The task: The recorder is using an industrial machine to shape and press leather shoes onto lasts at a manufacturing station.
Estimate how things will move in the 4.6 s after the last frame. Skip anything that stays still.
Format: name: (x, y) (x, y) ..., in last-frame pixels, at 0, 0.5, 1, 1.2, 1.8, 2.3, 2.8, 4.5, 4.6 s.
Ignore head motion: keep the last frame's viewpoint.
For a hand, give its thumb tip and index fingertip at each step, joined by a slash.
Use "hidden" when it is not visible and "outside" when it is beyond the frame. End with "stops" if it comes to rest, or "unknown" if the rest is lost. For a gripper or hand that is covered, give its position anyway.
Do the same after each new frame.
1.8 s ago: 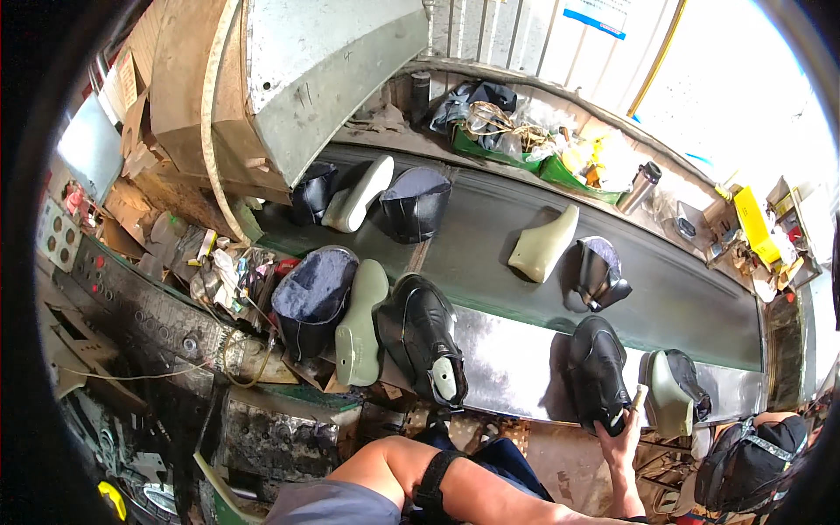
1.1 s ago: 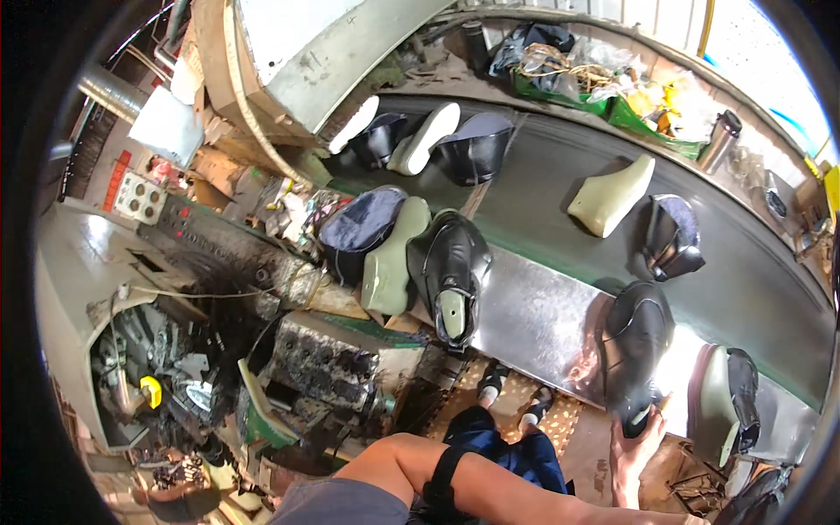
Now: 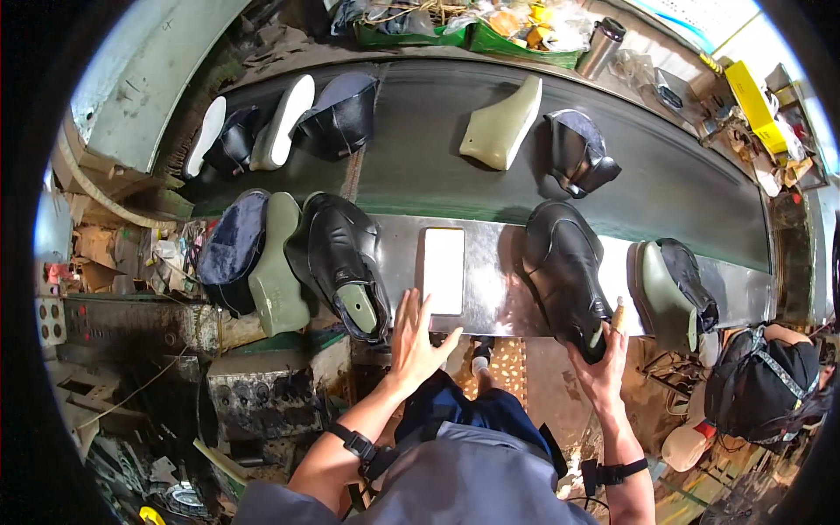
black leather shoe on last: (567, 276) (571, 272) (559, 309) (560, 314) (493, 367) (275, 523) (215, 512) (215, 481) (215, 476)
left hand: (456, 332)/(426, 290) (538, 237)/(515, 209) (533, 228)/(515, 230) (562, 260)/(530, 246) (446, 316)/(420, 309) outside/(216, 515) outside/(223, 523) (225, 503)/(228, 492) (230, 508)/(232, 498)
right hand: (573, 347)/(603, 323) (561, 344)/(609, 311) (562, 373)/(600, 340) (562, 391)/(592, 354) (527, 358)/(522, 309) (267, 502)/(256, 479) (215, 500)/(210, 491) (209, 470)/(213, 466) (209, 467)/(213, 461)

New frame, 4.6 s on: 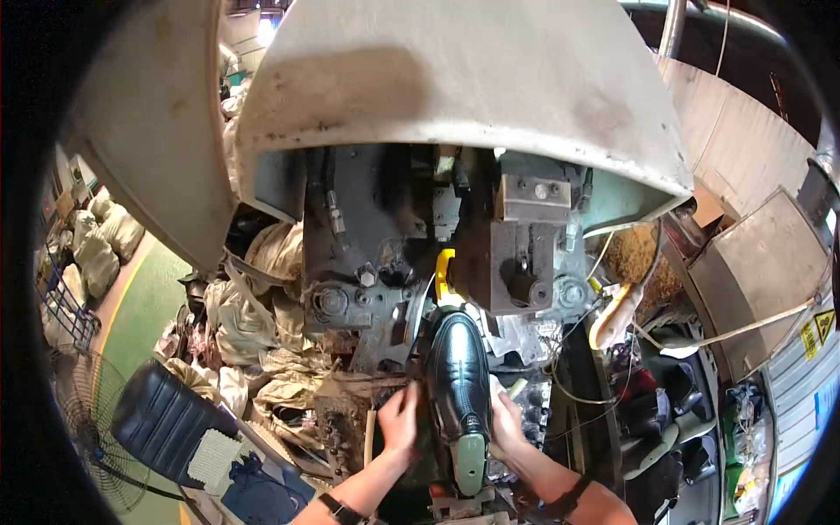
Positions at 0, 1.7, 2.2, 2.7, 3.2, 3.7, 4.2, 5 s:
green shoe last: (703, 522) (703, 522) (703, 522) (703, 522) outside outside outside outside
left hand: (405, 389)/(411, 390) outside/(649, 524) outside/(652, 510) outside outside outside outside outside
right hand: (494, 391)/(487, 389) outside outside outside unknown

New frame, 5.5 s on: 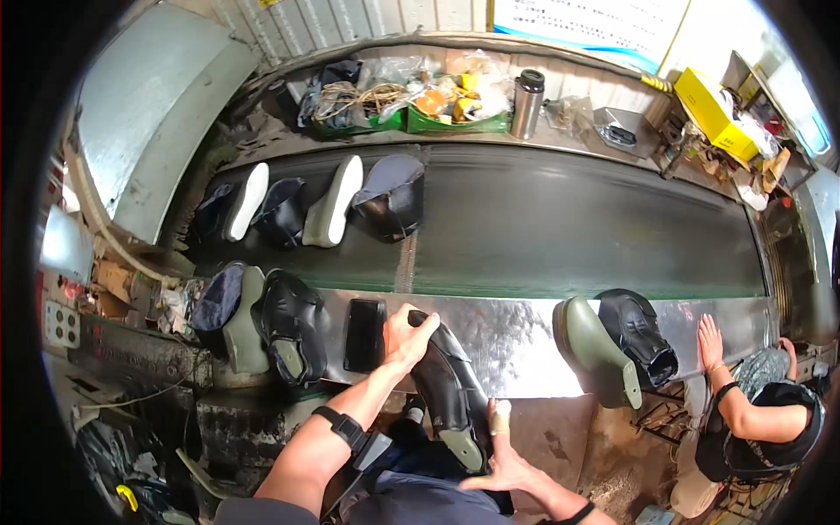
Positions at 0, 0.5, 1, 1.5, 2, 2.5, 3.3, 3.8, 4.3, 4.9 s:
black leather shoe on last: hidden hidden (153, 513) outside hidden hidden hidden outside (333, 510) (542, 326)
black leather shoe upper: (446, 378) (366, 430) (223, 493) (175, 513) (166, 510) (175, 502) (168, 508) (168, 508) hidden hidden
green shoe last: (463, 448) (401, 500) outside outside outside outside outside outside hidden hidden
left hand: (438, 317)/(424, 318) (331, 361)/(326, 366) (165, 478)/(166, 485) outside (182, 517)/(185, 509) (194, 510)/(194, 497) (245, 506)/(251, 506) outside unknown
right hand: (463, 473)/(502, 401) (403, 409)/(411, 381) (237, 471)/(229, 445) (182, 492)/(179, 481) (177, 487)/(179, 472) (183, 476)/(184, 460) (188, 515)/(180, 489) outside/(176, 495) outside (587, 315)/(603, 282)

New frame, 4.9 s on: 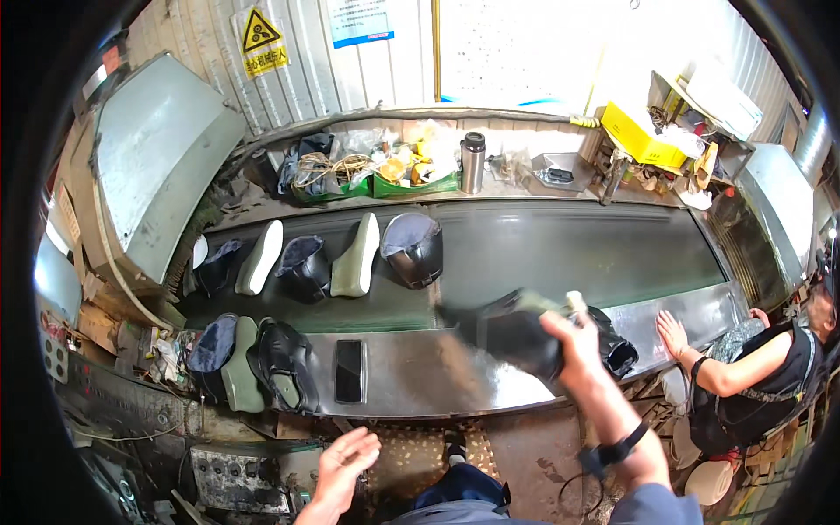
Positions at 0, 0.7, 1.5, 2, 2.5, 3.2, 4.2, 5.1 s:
black leather shoe on last: (512, 335) (628, 253) (628, 253) hidden hidden hidden hidden hidden
black leather shoe upper: (613, 344) (613, 344) (559, 350) (484, 388) (478, 390) (437, 414) outside outside
green shoe last: (522, 421) (575, 343) (483, 358) (491, 388) (498, 416) (463, 457) outside outside
left hand: (373, 453)/(363, 430) (606, 382)/(551, 363) (495, 396)/(459, 364) (470, 335)/(467, 339) (463, 339)/(444, 337) (421, 363)/(411, 362) outside outside
right hand: (547, 318)/(559, 294) (640, 397)/(648, 372) (605, 396)/(589, 386) (496, 455)/(509, 435) (486, 458)/(515, 411) (479, 415)/(495, 391) (192, 514)/(185, 498) (177, 513)/(177, 504)

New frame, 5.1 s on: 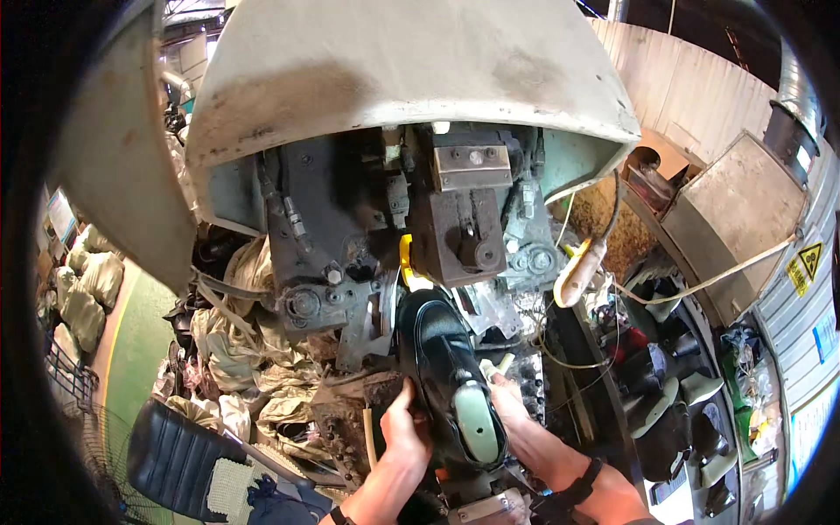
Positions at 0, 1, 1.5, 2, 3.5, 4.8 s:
black leather shoe upper: (664, 444) (664, 444) (664, 444) (664, 444) outside outside
green shoe last: (676, 460) (676, 460) (676, 460) (676, 460) (684, 461) outside
left hand: (409, 382)/(426, 386) (418, 493)/(402, 466) (331, 482)/(317, 465) (604, 437)/(605, 436) (676, 470)/(683, 442) (676, 504)/(670, 503)
right hand: (477, 370)/(479, 361) (445, 451)/(484, 391) (463, 502)/(484, 427) outside/(667, 509) outside outside

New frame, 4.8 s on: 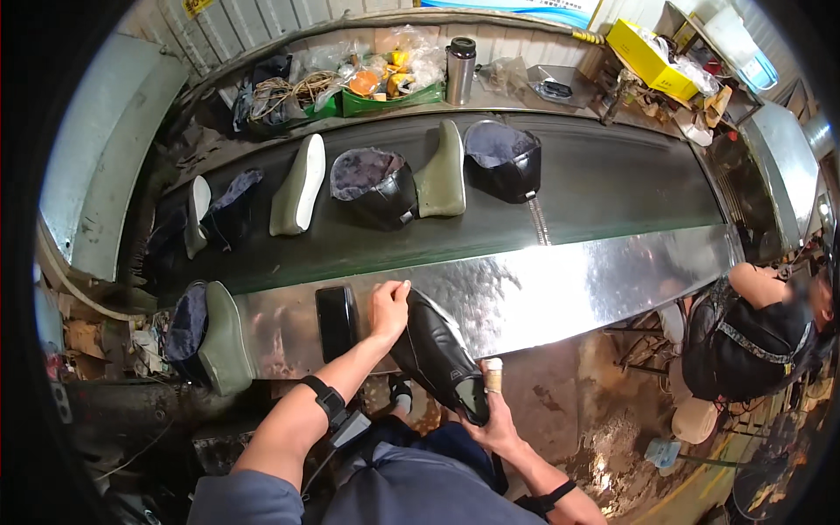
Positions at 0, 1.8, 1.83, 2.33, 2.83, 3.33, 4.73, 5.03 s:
black leather shoe upper: (433, 348) outside outside outside outside outside outside outside
green shoe last: (470, 396) outside outside outside outside outside outside outside
left hand: (406, 284)/(402, 287) outside outside outside outside outside unknown
right hand: (462, 410)/(485, 369) outside/(201, 508) outside/(198, 508) outside/(197, 511) outside/(194, 499) (212, 515)/(207, 489) outside outside

